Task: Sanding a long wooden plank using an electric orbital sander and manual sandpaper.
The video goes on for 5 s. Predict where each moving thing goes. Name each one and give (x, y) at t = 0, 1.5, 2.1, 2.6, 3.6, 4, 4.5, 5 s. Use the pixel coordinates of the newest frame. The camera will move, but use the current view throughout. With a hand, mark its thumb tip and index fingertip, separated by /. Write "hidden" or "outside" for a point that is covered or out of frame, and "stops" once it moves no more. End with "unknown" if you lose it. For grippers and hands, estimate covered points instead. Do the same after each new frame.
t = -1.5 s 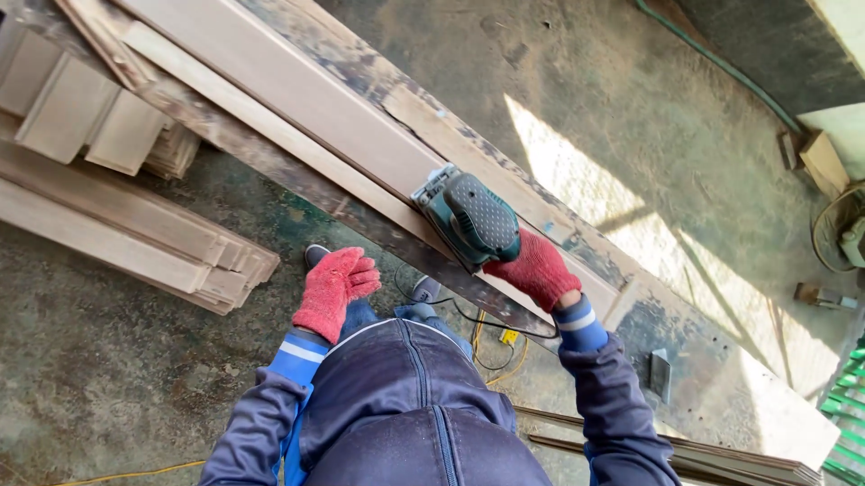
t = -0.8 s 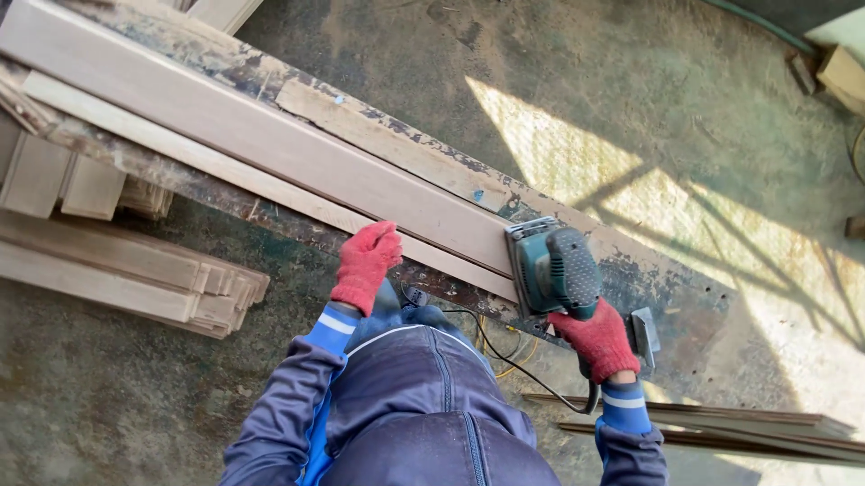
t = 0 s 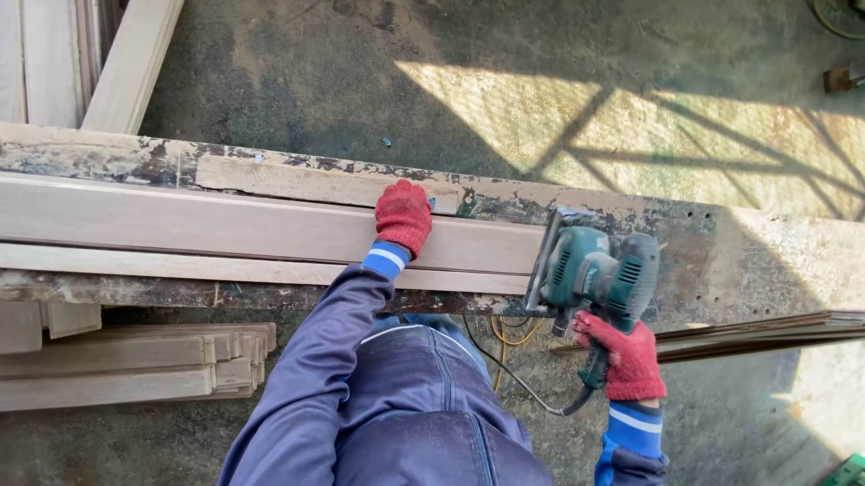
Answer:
teal electric orbital sander: (592, 274) (694, 230) (688, 198) stops
small gray piece of sandpaper: (636, 268) (636, 268) (621, 261) (564, 268) (453, 201) (481, 201) (485, 205) (505, 199)
left hand: (427, 202)/(417, 201) (452, 263)/(414, 234) (455, 264)/(419, 234) (298, 231)/(263, 208) (249, 210)/(207, 180) stops
right hand: (582, 321)/(595, 307) (722, 265)/(738, 263) (607, 272)/(639, 243) (583, 250)/(582, 247) (433, 208)/(449, 187) (461, 214)/(472, 192) (470, 214)/(483, 192) (483, 209)/(498, 190)

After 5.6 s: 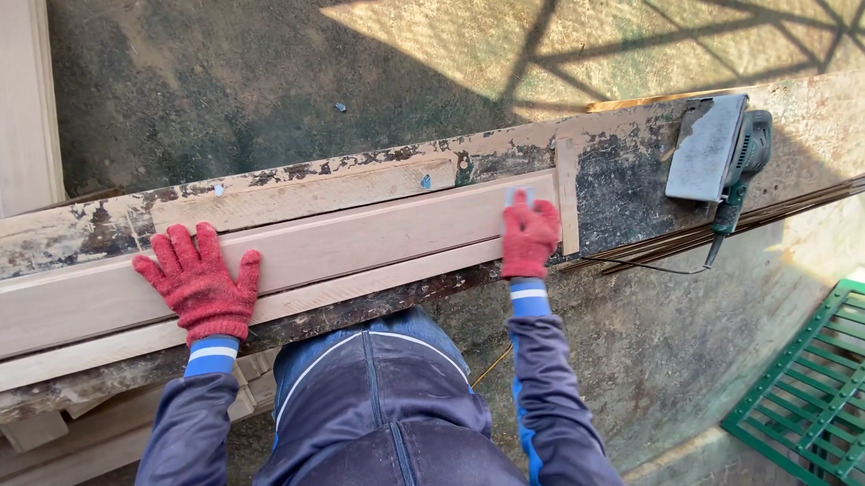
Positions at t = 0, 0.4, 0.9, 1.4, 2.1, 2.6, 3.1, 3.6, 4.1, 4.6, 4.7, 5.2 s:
small gray piece of sandpaper: (519, 204) (519, 206) (539, 207) (539, 213) (424, 225) (508, 209) (474, 250) (501, 229) (535, 214) (508, 207) (424, 238) (432, 253)
right hand: (498, 206)/(503, 206) (503, 204)/(505, 209) (524, 204)/(528, 204) (517, 211)/(524, 207) (424, 221)/(424, 227) (502, 212)/(508, 203) (478, 241)/(480, 243) (507, 221)/(503, 227) (529, 210)/(526, 213) (503, 202)/(504, 199) (433, 237)/(435, 232) (438, 251)/(437, 242)

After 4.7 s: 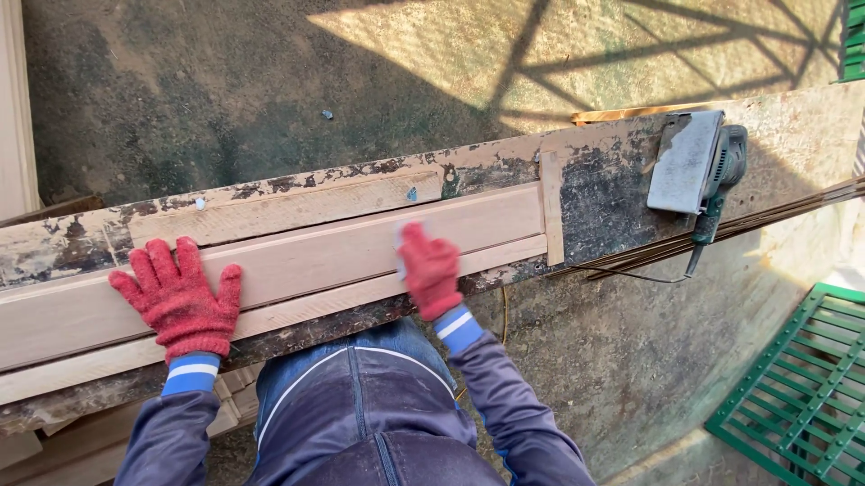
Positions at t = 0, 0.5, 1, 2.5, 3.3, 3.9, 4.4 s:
small gray piece of sandpaper: (406, 246) (415, 261) (406, 241) (101, 270) (345, 218) (198, 269) (158, 237)
left hand: (238, 267)/(182, 239) (237, 269)/(182, 241) (239, 259)/(184, 228) (18, 236)/outside (13, 238)/outside (4, 238)/outside (3, 237)/outside
right hand: (414, 244)/(416, 240) (420, 259)/(420, 250) (404, 240)/(404, 246) (112, 258)/(112, 254) (339, 212)/(342, 217) (199, 277)/(192, 269) (162, 247)/(157, 237)

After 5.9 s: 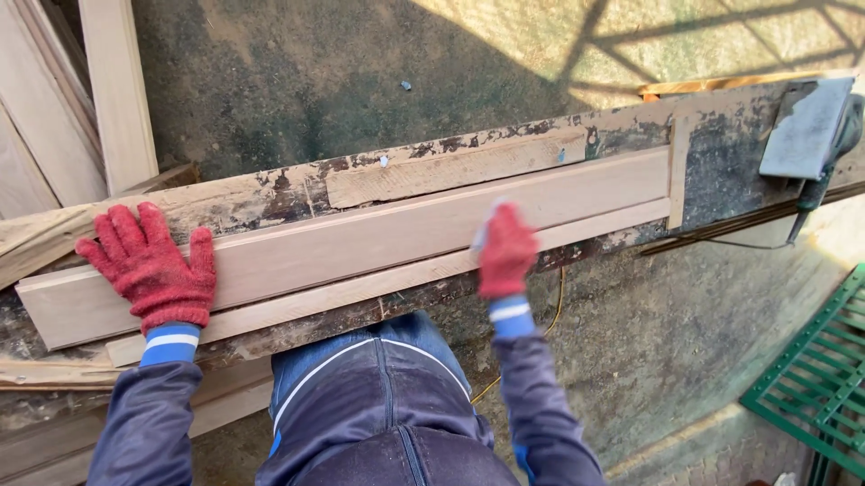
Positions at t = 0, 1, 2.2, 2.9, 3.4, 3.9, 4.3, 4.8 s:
small gray piece of sandpaper: (491, 224) (518, 236) (534, 220) (529, 228) (341, 246) (273, 259) (28, 283) (270, 264)
left hand: (206, 230)/(145, 203) (209, 232)/(151, 210) (215, 237)/(160, 217) (216, 236)/(161, 214) (227, 220)/(173, 191) outside (22, 327)/outside (47, 322)/(41, 304)
right hand: (497, 221)/(495, 216) (513, 227)/(508, 232) (510, 240)/(524, 223) (515, 246)/(536, 214) (331, 305)/(341, 247) (278, 334)/(274, 273) (76, 360)/(42, 293) (285, 337)/(267, 271)

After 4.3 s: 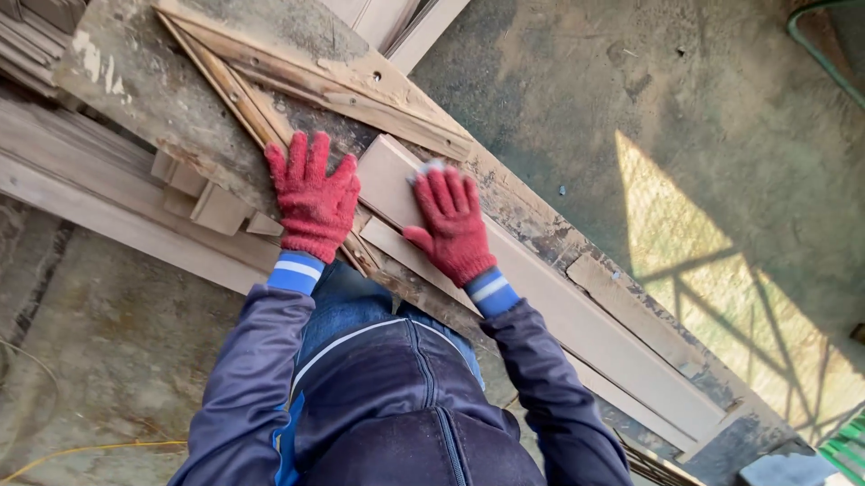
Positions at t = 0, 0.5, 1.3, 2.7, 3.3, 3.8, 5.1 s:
small gray piece of sandpaper: (430, 171) (535, 278) (433, 235) (351, 180) (377, 201) (364, 186) hidden
left hand: (355, 178)/(350, 159) (363, 185)/(355, 165) (355, 195)/(348, 176) (352, 201)/(348, 184) stops
right hand: (400, 242)/(419, 180) (494, 329)/(517, 277) (403, 297)/(418, 238) (337, 249)/(342, 190) (349, 265)/(360, 209) (338, 250)/(349, 194) (460, 276)/(489, 241)

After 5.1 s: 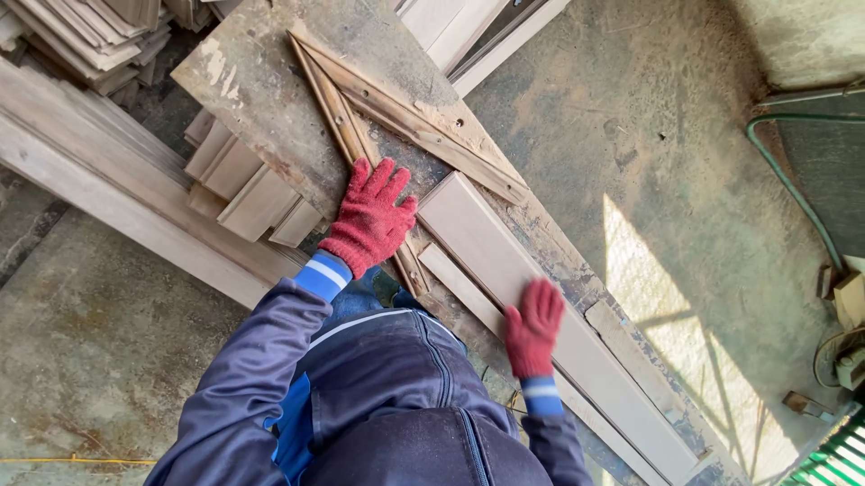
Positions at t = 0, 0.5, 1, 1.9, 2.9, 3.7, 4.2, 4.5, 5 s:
right hand: (500, 305)/(528, 276) (420, 226)/(461, 183) (432, 258)/(459, 211) (560, 335)/(596, 331) (463, 273)/(489, 241) (499, 299)/(518, 274) (438, 240)/(461, 202) (480, 295)/(497, 265) (438, 237)/(459, 201)

